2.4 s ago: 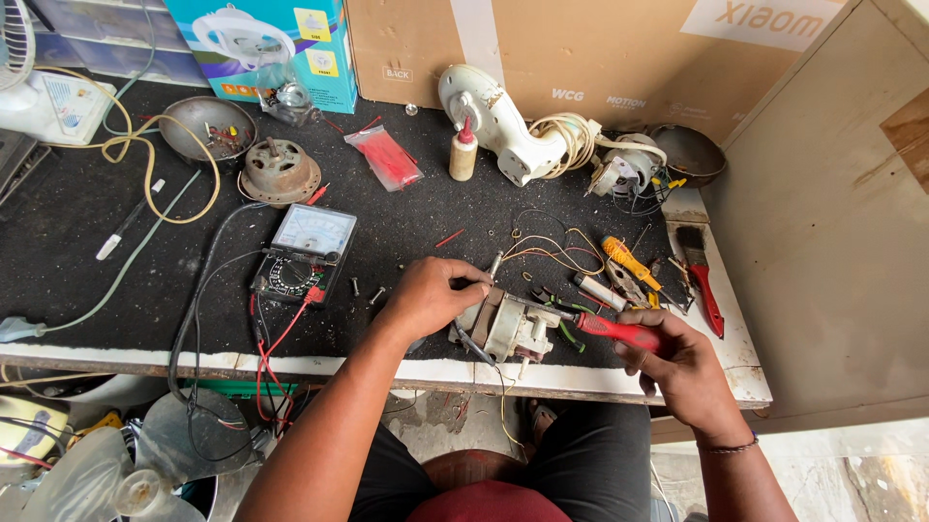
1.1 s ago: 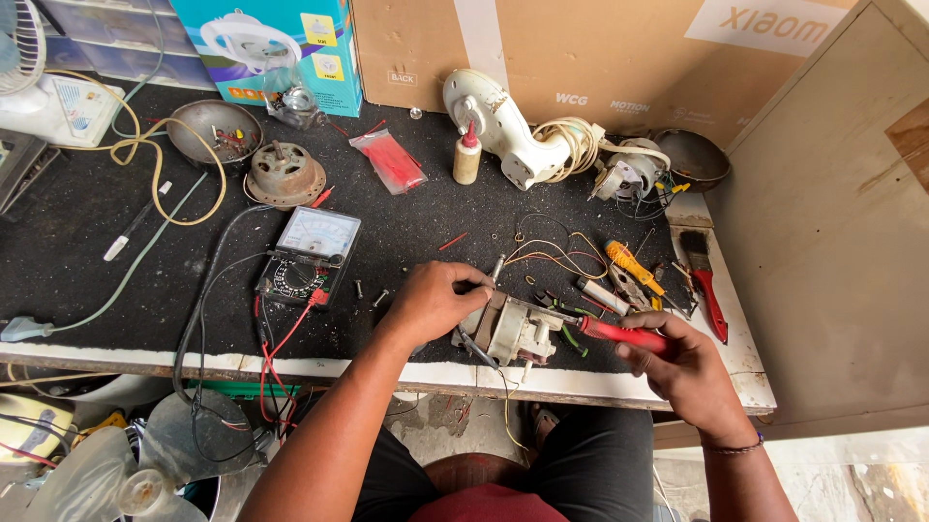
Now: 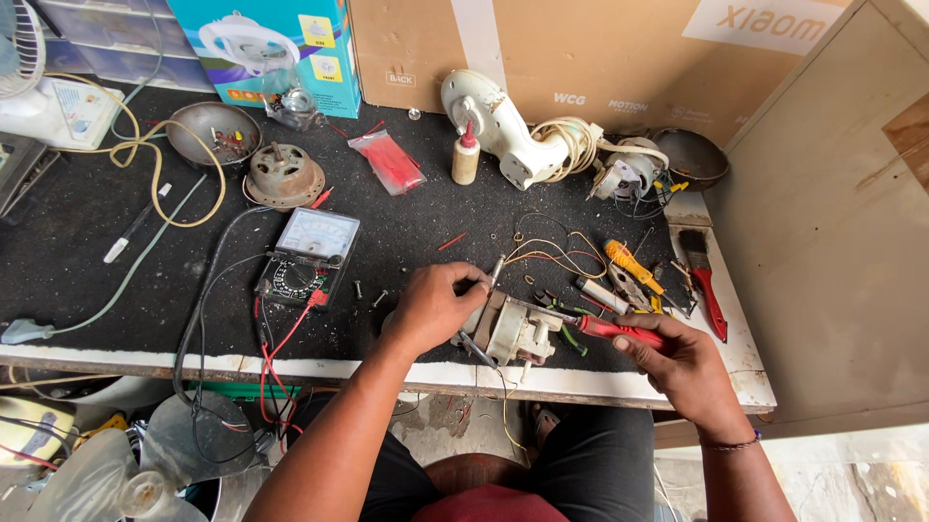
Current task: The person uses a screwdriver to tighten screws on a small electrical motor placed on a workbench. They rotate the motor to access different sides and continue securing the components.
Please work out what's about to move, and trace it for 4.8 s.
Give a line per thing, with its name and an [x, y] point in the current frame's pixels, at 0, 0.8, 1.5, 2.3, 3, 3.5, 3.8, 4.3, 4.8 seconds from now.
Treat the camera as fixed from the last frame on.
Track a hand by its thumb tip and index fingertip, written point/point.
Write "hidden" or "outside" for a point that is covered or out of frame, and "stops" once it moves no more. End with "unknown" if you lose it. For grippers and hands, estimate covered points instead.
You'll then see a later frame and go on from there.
red-handled screwdriver: [588, 323] [533, 287] [522, 278] [519, 277] [584, 348] [586, 341] [588, 333] [584, 326] [590, 324]
right hand: [618, 341]/[613, 327] [524, 314]/[539, 317] [519, 307]/[534, 314] [516, 306]/[538, 312] [592, 372]/[587, 345] [598, 367]/[596, 344] [615, 344]/[599, 335] [613, 340]/[599, 326] [617, 332]/[610, 335]

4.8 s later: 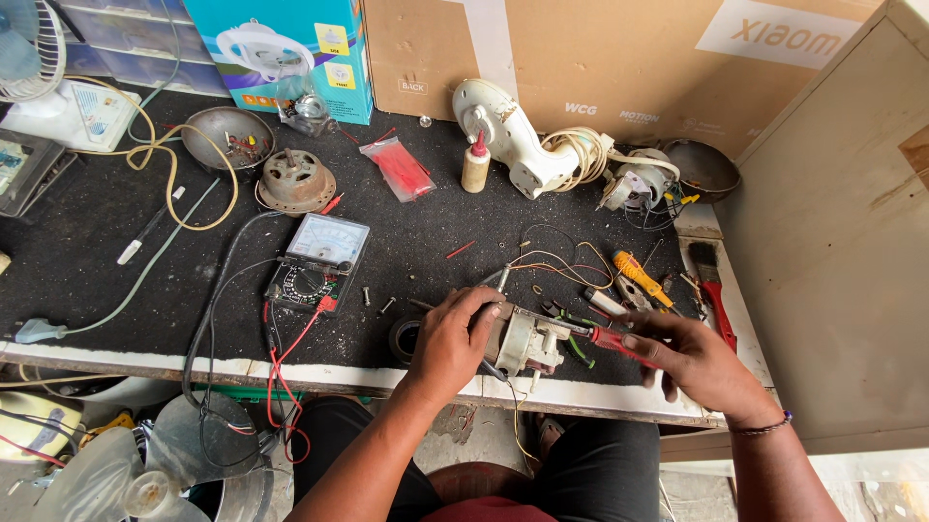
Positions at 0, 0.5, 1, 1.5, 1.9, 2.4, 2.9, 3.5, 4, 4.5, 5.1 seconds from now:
small metal fan motor: [517, 339] [520, 328] [520, 328] [520, 328] [525, 331] [528, 293] [525, 284] [520, 310] [523, 292] stops
red-handled screwdriver: [598, 336] [623, 323] [665, 324] [672, 332] [628, 344] [653, 307] [593, 252] [623, 292] [615, 371] [575, 359] [576, 355]
left hand: [494, 308]/[500, 300] [503, 286]/[506, 284] [474, 246]/[461, 234] [482, 331]/[506, 286] [490, 360]/[523, 301] [507, 328]/[522, 254] [507, 278]/[525, 225] [529, 283]/[519, 270] [534, 319]/[512, 258] [515, 311]/[509, 257] [512, 311]/[509, 257]
right hand: [625, 345]/[618, 349] [641, 350]/[641, 327] [678, 354]/[684, 333] [686, 359]/[669, 352] [619, 378]/[632, 324] [602, 363]/[619, 309] [536, 324]/[562, 272] [570, 325]/[597, 290] [615, 407]/[618, 368] [578, 392]/[578, 357] [589, 381]/[580, 379]

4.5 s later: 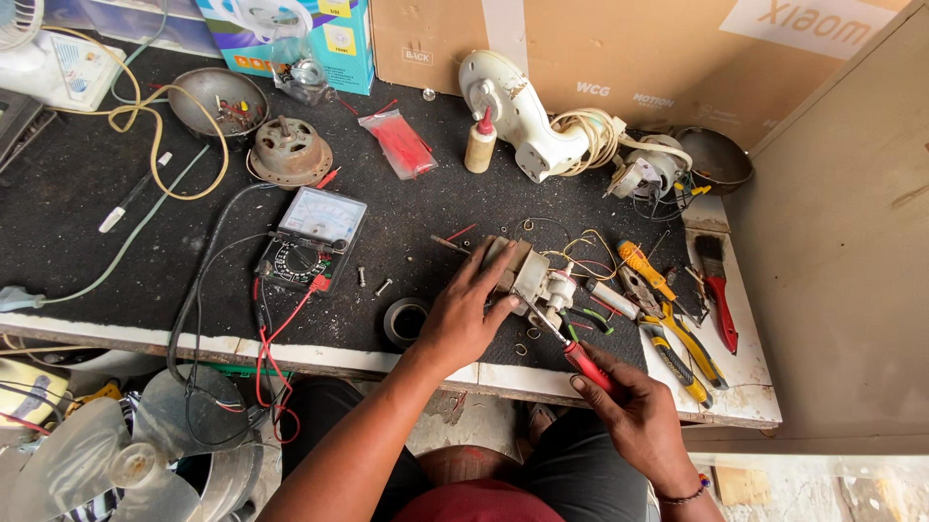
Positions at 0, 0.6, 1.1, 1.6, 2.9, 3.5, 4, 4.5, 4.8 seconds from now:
red-handled screwdriver: [573, 351] [575, 347] [581, 339] [583, 335] [582, 335] [580, 328] [581, 343] [585, 348] [583, 340]
left hand: [515, 299]/[511, 243] [512, 299]/[511, 242] [512, 298]/[509, 241] [512, 297]/[510, 240] [515, 298]/[517, 239] [510, 297]/[510, 240] [486, 290]/[494, 269] [496, 294]/[502, 281] [493, 291]/[502, 279]
right hand: [576, 385]/[577, 349] [587, 373]/[577, 370] [607, 349]/[575, 351] [613, 337]/[578, 348] [607, 341]/[578, 353] [583, 346]/[579, 321] [594, 364]/[576, 338] [612, 376]/[596, 347] [605, 361]/[596, 339]

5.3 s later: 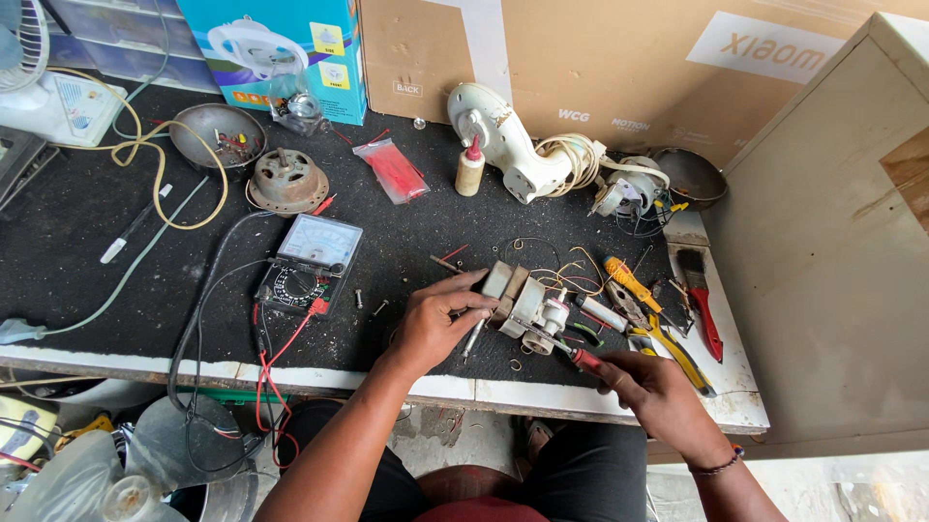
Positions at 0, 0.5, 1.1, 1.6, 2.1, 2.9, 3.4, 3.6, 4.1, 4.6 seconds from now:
small metal fan motor: [523, 303] [521, 299] [514, 298] [507, 298] [505, 294] [512, 294] [515, 298] [516, 298] [513, 293] [509, 289]
red-handled screwdriver: [579, 357] [582, 350] [585, 347] [584, 352] [581, 352] [581, 353] [591, 356] [611, 349] [518, 321] [532, 323]
right hand: [598, 368]/[587, 359] [616, 360]/[602, 352] [620, 364]/[613, 347] [626, 364]/[613, 354] [620, 372]/[614, 353] [618, 381]/[613, 359] [637, 369]/[627, 362] [660, 368]/[651, 358] [517, 334]/[524, 318] [531, 338]/[542, 326]

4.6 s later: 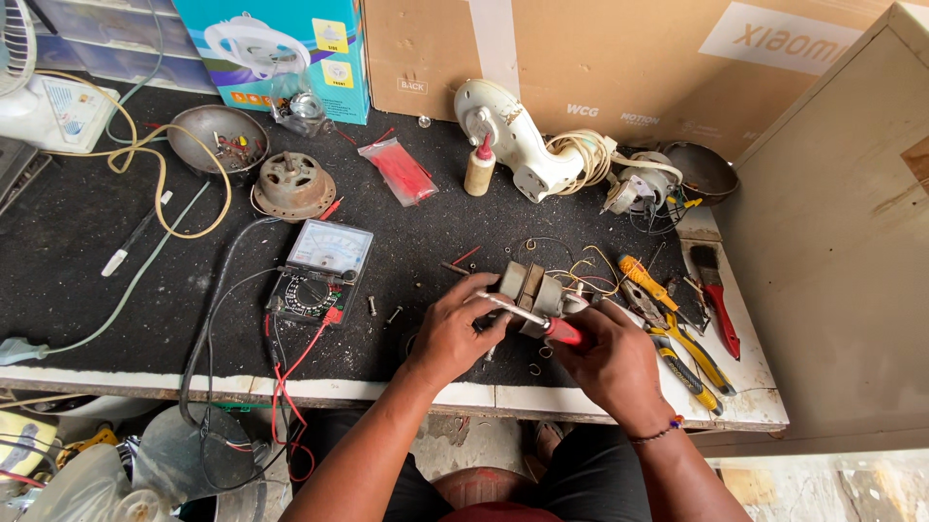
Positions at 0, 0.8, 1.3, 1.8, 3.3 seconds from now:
red-handled screwdriver: [553, 328] [510, 316] [561, 305] [627, 328] [627, 335]
left hand: [506, 316]/[513, 305] [487, 316]/[490, 304] [421, 293]/[422, 292] [510, 348]/[517, 250] [518, 340]/[534, 259]
right hand: [551, 343]/[562, 330] [502, 339]/[513, 342] [537, 329]/[547, 318] [620, 342]/[633, 317] [523, 346]/[541, 268]

